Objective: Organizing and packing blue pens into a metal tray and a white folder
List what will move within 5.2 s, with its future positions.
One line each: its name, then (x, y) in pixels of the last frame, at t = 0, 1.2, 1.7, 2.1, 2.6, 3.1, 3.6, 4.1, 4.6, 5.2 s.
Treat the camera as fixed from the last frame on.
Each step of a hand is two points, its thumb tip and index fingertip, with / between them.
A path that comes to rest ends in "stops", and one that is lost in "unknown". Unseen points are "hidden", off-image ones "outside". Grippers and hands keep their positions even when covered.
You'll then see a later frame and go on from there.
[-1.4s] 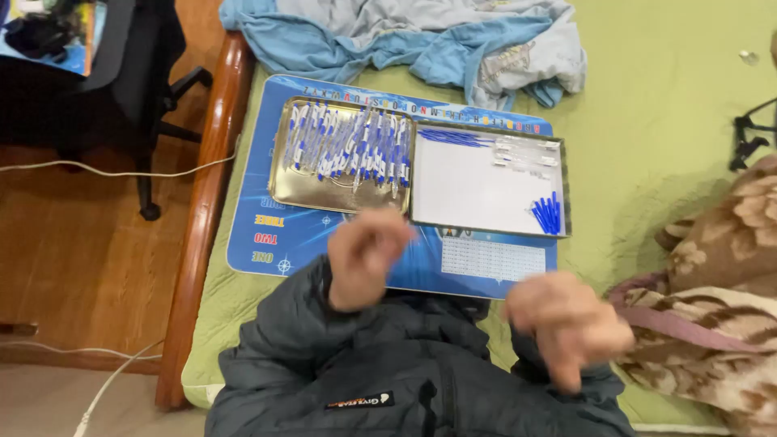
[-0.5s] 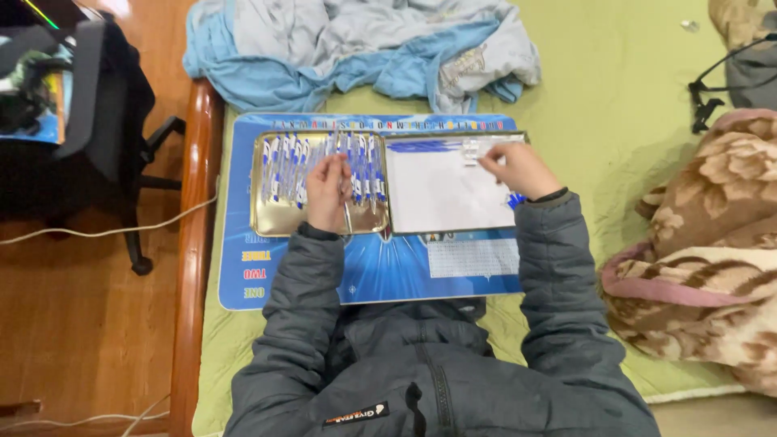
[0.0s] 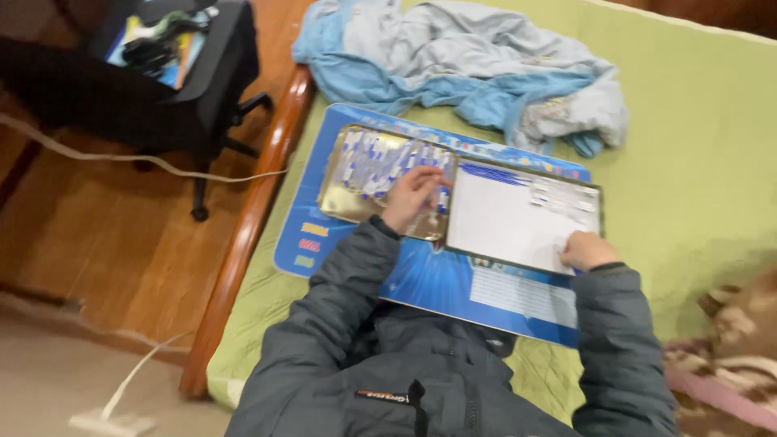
clear pen barrel with white label: (431, 197) (432, 216) (468, 245) (466, 247) (462, 248) (462, 251) (469, 249) (473, 244) (468, 253) (469, 252)
blue pen cap: hidden (579, 237) (497, 240) (492, 243) (488, 247) (486, 248) (489, 248) (495, 244) (487, 257) (487, 255)
left hand: (435, 177)/(440, 171) (451, 204)/(458, 201) (486, 253)/(490, 246) (481, 250)/(483, 242) (479, 251)/(481, 243) (479, 253)/(479, 245) (480, 248)/(480, 244) (474, 244)/(482, 225) (470, 251)/(473, 247) (469, 255)/(475, 246)
right hand: (560, 258)/(566, 258) (575, 239)/(578, 239) (502, 243)/(510, 238) (500, 246)/(507, 239) (498, 246)/(498, 242) (498, 246)/(505, 242) (496, 245)/(499, 244) (501, 243)/(504, 240) (483, 256)/(476, 252) (495, 251)/(480, 248)

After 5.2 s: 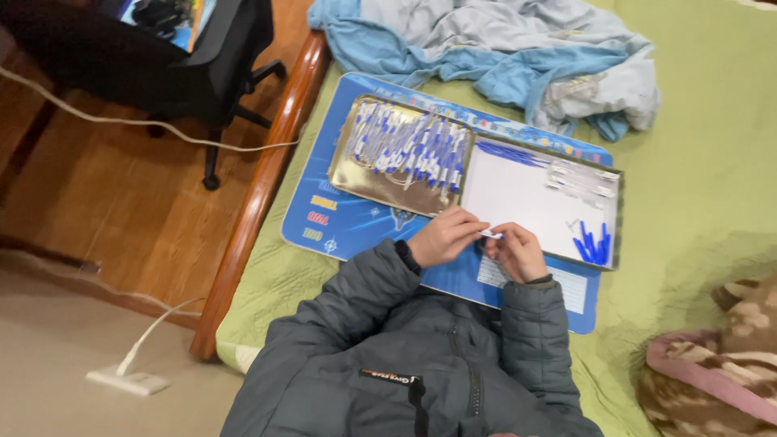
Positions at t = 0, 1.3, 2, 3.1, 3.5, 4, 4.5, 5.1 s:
clear pen barrel with white label: (481, 232) (359, 115) hidden hidden hidden hidden hidden hidden
clear pen barrel with white label: hidden hidden hidden hidden (453, 150) (458, 152) (459, 155) (471, 171)
left hand: (481, 234)/(487, 226) (370, 122)/(372, 117) (468, 190)/(477, 187) (455, 168)/(460, 160) (456, 167)/(458, 161) (456, 168)/(457, 152) (455, 169)/(458, 154) (462, 180)/(466, 169)
right hand: (507, 232)/(492, 228) (536, 223)/(520, 217) (570, 195)/(573, 188) (518, 173)/(521, 156) (469, 216)/(471, 197) (461, 213)/(465, 200) (463, 202)/(467, 188) (497, 177)/(511, 160)

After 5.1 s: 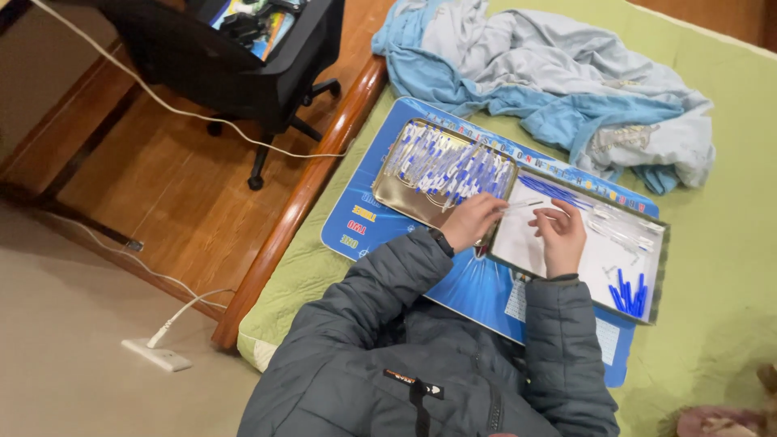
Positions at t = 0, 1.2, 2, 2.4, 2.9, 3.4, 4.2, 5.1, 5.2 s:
thin blue ink refill: hidden hidden hidden hidden (547, 200) (552, 204) (566, 218) stops
left hand: (502, 214)/(508, 204) (500, 219)/(511, 210) (500, 220)/(506, 210) (500, 218)/(505, 208) (503, 214)/(510, 202) (525, 203)/(543, 187) (521, 224)/(517, 217) stops
right hand: (538, 216)/(554, 202) (540, 217)/(538, 208) (568, 208)/(576, 201) (575, 208)/(582, 201) (566, 212)/(561, 203) (572, 217)/(559, 209) (559, 219)/(559, 213) (558, 220)/(552, 214) (565, 218)/(552, 215)

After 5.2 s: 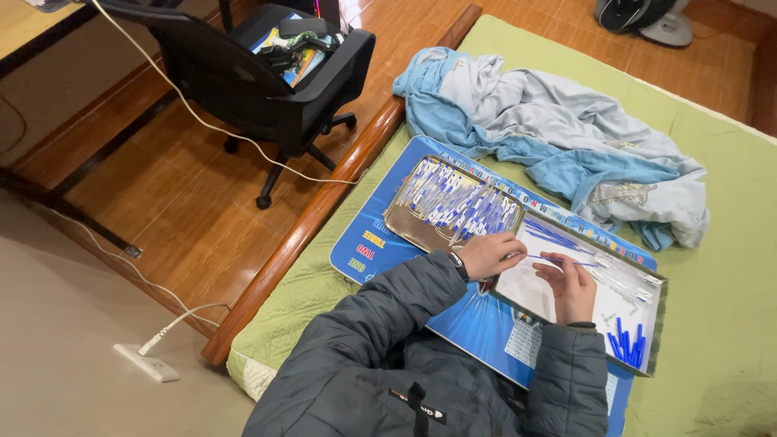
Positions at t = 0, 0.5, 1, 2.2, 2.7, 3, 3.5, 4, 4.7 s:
thin blue ink refill: (563, 260) (557, 260) (553, 263) (537, 261) hidden hidden hidden hidden hidden
right hand: (567, 259)/(554, 254) (562, 261)/(558, 252) (551, 265)/(549, 259) (557, 268)/(551, 262) (548, 255)/(554, 245) (557, 259)/(563, 245) (599, 281)/(600, 265) (598, 279)/(607, 277) (604, 337)/(605, 331)

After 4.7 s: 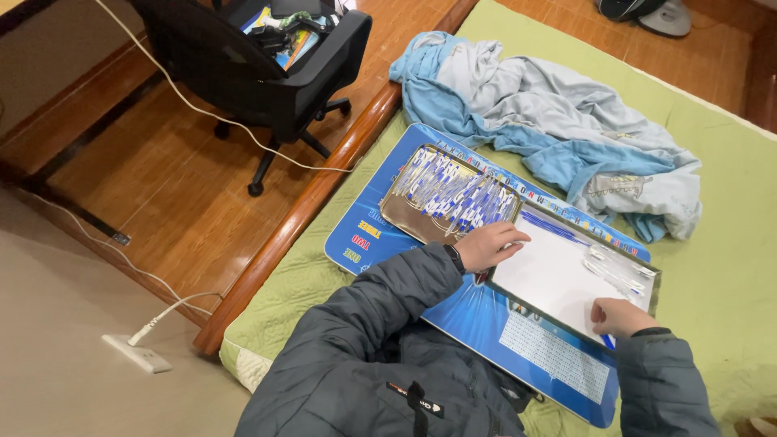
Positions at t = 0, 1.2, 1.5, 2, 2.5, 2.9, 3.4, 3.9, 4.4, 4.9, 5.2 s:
blue pen cap: hidden hidden hidden (592, 270) (540, 243) (538, 244) (536, 244) (535, 244) (532, 243) (529, 249) (530, 249)
left hand: (518, 248)/(529, 240) (518, 232)/(527, 224) (516, 235)/(524, 222) (514, 239)/(525, 231) (522, 243)/(526, 239) (523, 246)/(525, 242) (523, 245)/(525, 240) (524, 246)/(527, 241) (521, 244)/(521, 240) (523, 252)/(526, 245) (522, 258)/(529, 239)
right hand: (595, 330)/(596, 323) (598, 341)/(601, 333) (603, 336)/(604, 334) (601, 268)/(600, 262) (557, 244)/(563, 241) (550, 245)/(557, 241) (543, 246)/(548, 238) (541, 249)/(544, 239) (544, 246)/(547, 239) (526, 251)/(528, 245) (523, 250)/(526, 245)

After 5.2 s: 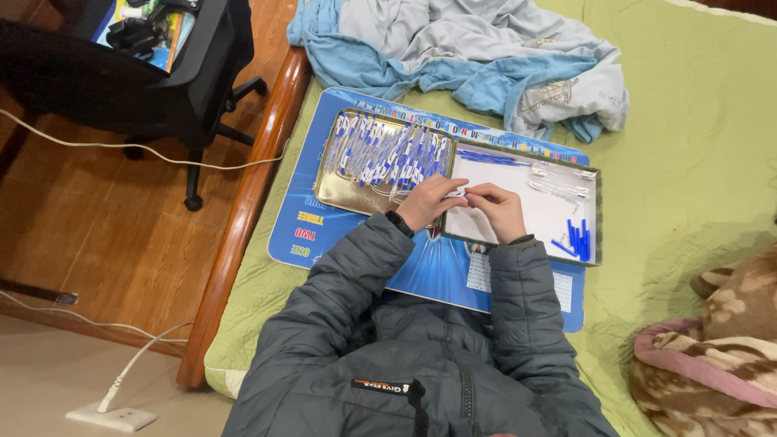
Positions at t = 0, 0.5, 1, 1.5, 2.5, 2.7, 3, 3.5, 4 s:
clear pen barrel with white label: (453, 193) (464, 192) (467, 190) (339, 131) hidden hidden hidden hidden hidden
left hand: (465, 204)/(467, 183) (463, 194)/(466, 186) (463, 192)/(470, 184) (345, 140)/(342, 128) (446, 195)/(461, 190) (448, 195)/(460, 190) (449, 194)/(462, 190) (446, 193)/(458, 190) (446, 191)/(453, 185)
right hand: (465, 196)/(467, 189) (487, 190)/(470, 188) (497, 183)/(480, 173) (495, 182)/(484, 176) (563, 192)/(555, 183) (568, 211)/(568, 209) (559, 232)/(567, 231) (551, 194)/(555, 190) (545, 187)/(549, 182)

